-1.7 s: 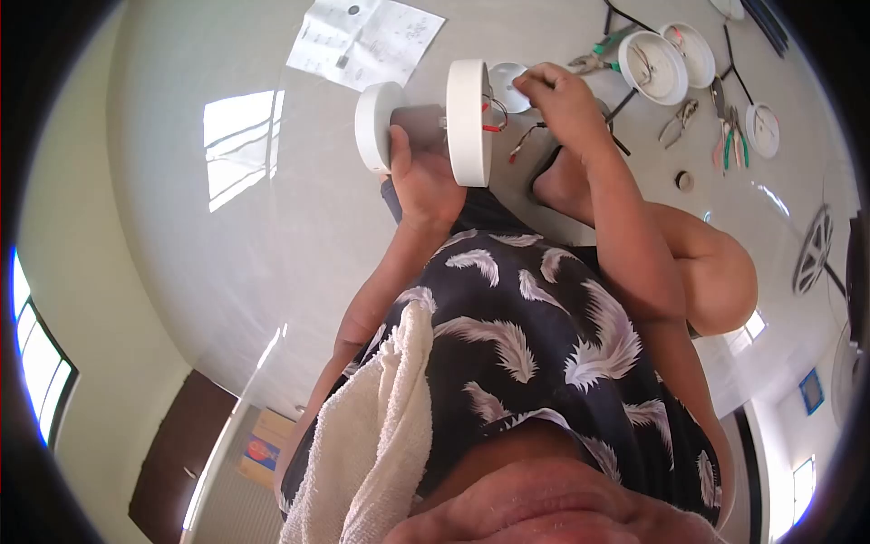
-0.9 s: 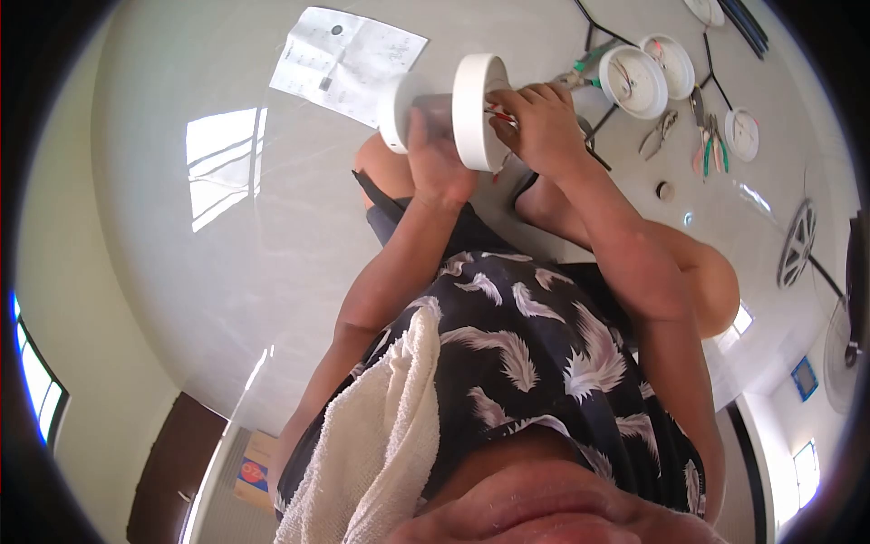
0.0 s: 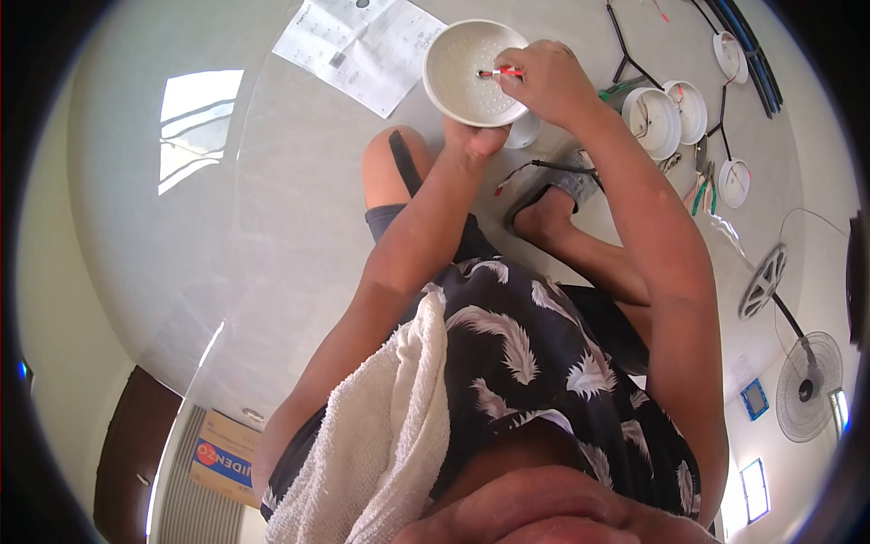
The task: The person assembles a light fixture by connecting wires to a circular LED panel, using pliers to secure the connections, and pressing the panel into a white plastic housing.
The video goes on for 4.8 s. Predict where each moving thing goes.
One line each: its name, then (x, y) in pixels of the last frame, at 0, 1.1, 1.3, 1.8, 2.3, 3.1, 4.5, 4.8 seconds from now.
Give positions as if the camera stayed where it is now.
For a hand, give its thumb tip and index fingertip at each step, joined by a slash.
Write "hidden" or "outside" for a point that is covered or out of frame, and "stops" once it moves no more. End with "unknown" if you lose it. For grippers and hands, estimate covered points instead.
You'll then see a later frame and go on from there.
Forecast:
white round light fixture with brown stem and wires: (476, 73) (650, 33) (664, 45) (573, 22) (558, 35) (536, 40) (524, 46) (520, 45)
left hand: (458, 72)/(482, 53) (647, 32)/(617, 33) (667, 52)/(634, 53) (572, 31)/(560, 38) (544, 42)/(564, 40) (471, 78)/(455, 76) (465, 42)/(452, 42) (496, 35)/(481, 36)
right hand: (502, 78)/(503, 65) (659, 59)/(666, 52) (681, 74)/(686, 69) (602, 38)/(604, 34) (588, 48)/(595, 43) (559, 44)/(567, 35) (535, 60)/(537, 42) (526, 46)/(537, 33)

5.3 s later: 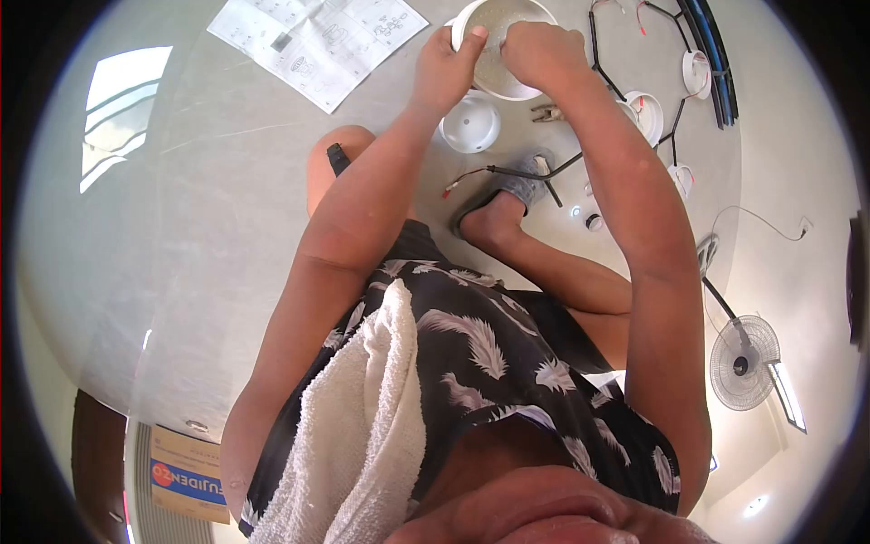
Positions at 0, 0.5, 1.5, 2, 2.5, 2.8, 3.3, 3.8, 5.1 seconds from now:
large pliers with green and grey handles: (548, 113) (548, 113) (561, 109) (567, 95) (631, 34) (651, 72) (576, 43) (537, 43) (534, 43)
left hand: (484, 27)/(478, 46) (470, 23)/(465, 41) (469, 22)/(495, 29) (469, 22)/(493, 27) unknown
right hand: (505, 47)/(520, 55) (501, 46)/(513, 46) (575, 94)/(568, 89) (570, 72)/(569, 65) (632, 52)/(632, 58) (661, 96)/(654, 98) (605, 74)/(592, 36) (587, 73)/(583, 64) (574, 67)/(582, 64)

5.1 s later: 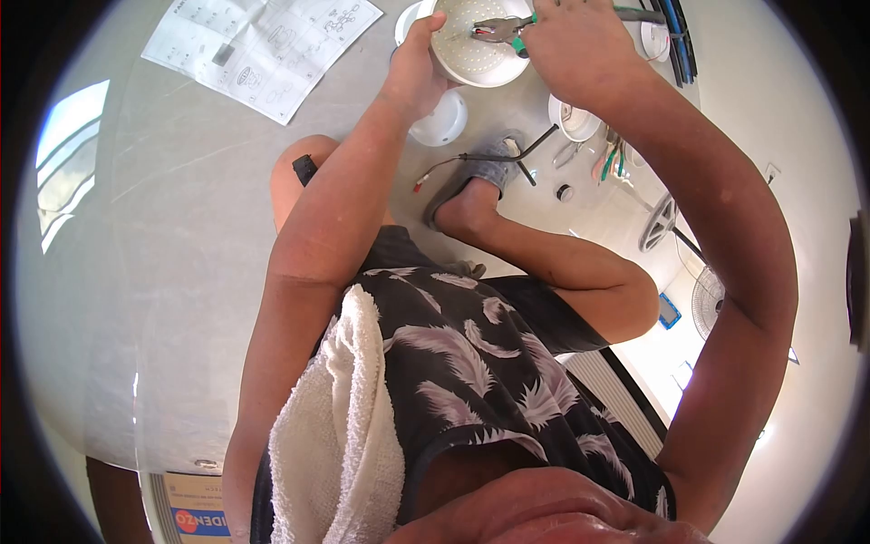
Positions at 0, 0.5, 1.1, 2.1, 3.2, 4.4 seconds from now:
large pliers with green and grey handles: (517, 31) (519, 37) (575, 28) (512, 110) stops
right hand: (550, 51)/(556, 45) (551, 59)/(556, 56) (598, 65)/(612, 63) (481, 25)/(502, 17) (478, 28)/(496, 30) (483, 33)/(496, 24)

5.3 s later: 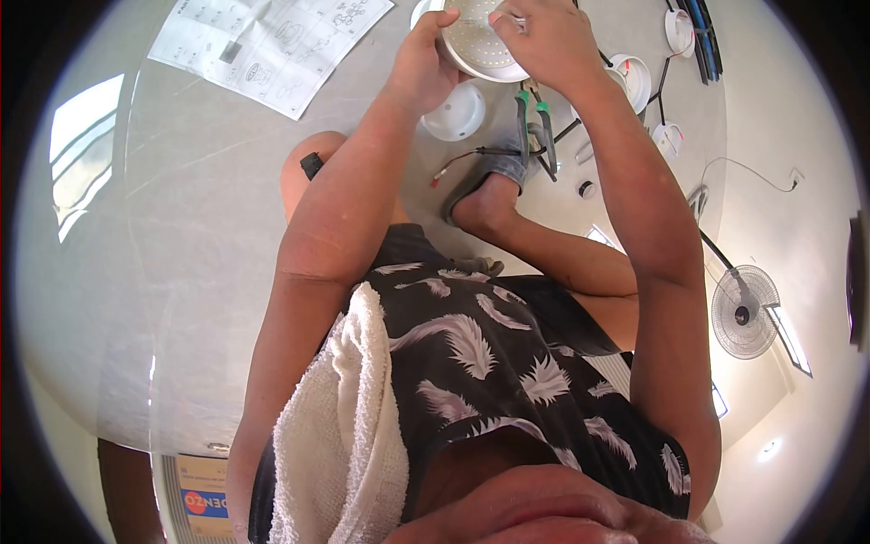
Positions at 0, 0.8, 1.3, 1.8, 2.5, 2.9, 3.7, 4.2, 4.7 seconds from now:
white round light fixture with brown stem and wires: (484, 35) (483, 34) (485, 33) (485, 35) (486, 33) (487, 33) (492, 35) (496, 28) (515, 31)
right hand: (504, 16)/(513, 12) (507, 2)/(521, 16) (500, 13)/(525, 23) (507, 16)/(520, 16) (498, 26)/(509, 18) (500, 37)/(501, 27) (517, 26)/(518, 26) (550, 41)/(543, 28) (537, 40)/(535, 31)

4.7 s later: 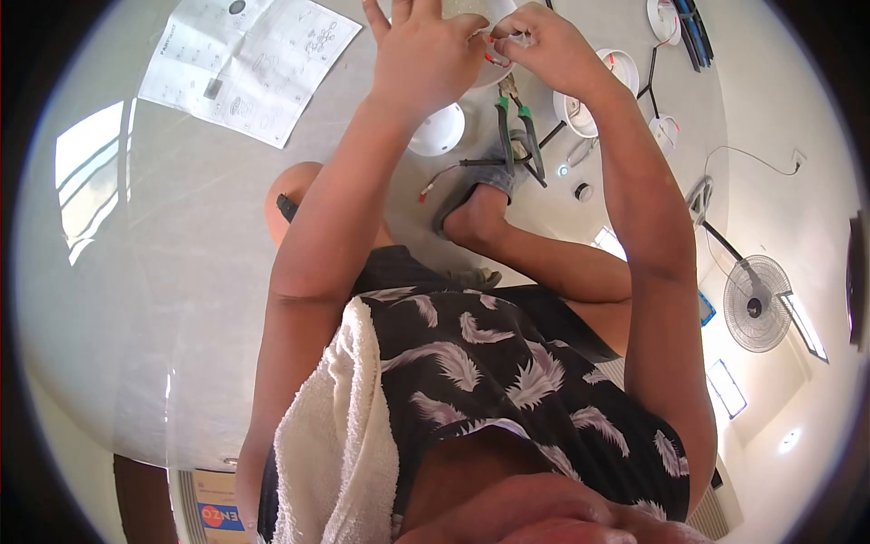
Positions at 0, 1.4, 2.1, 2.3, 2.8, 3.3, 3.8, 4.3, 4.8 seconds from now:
white round light fixture with brown stem and wires: (478, 38) (485, 51) (483, 35) (484, 33) (484, 36) (482, 36) (486, 44) (486, 51) (490, 60)
left hand: (477, 40)/(477, 24) (470, 38)/(468, 27) (471, 49)/(482, 33) (467, 51)/(470, 40) (468, 42)/(471, 32) (472, 49)/(471, 41) (476, 49)/(477, 40) (483, 49)/(481, 43) (485, 52)/(481, 46)
right hand: (503, 44)/(501, 35) (511, 41)/(513, 32) (496, 69)/(497, 60) (497, 67)/(497, 56) (494, 59)/(497, 55) (495, 56)/(495, 56) (505, 59)/(504, 58) stops

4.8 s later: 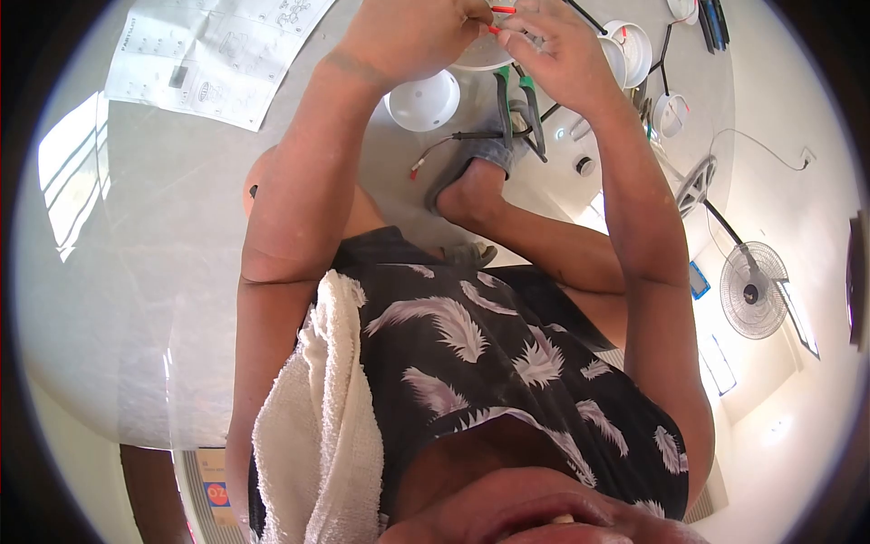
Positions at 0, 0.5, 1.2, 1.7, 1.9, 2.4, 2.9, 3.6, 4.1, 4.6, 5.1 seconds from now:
white round light fixture with brown stem and wires: (487, 30) (489, 27) (495, 38) (502, 35) (504, 45) (492, 54) (497, 25) (494, 20) (492, 20) (491, 19) (484, 16)
left hand: (480, 22)/(476, 14) (476, 21)/(478, 14) (494, 32)/(494, 20) (503, 39)/(492, 23) (507, 42)/(496, 25) (484, 27)/(491, 15) (441, 10)/outside outside (447, 3)/outside outside outside
right hand: (508, 36)/(507, 24) (506, 37)/(509, 25) (516, 42)/(518, 33) (513, 41)/(511, 32) (521, 43)/(517, 36) (521, 55)/(511, 33) (560, 36)/(561, 16) (559, 8)/(570, 9) (501, 38)/(515, 18) (502, 25)/(514, 10) (492, 23)/(494, 1)

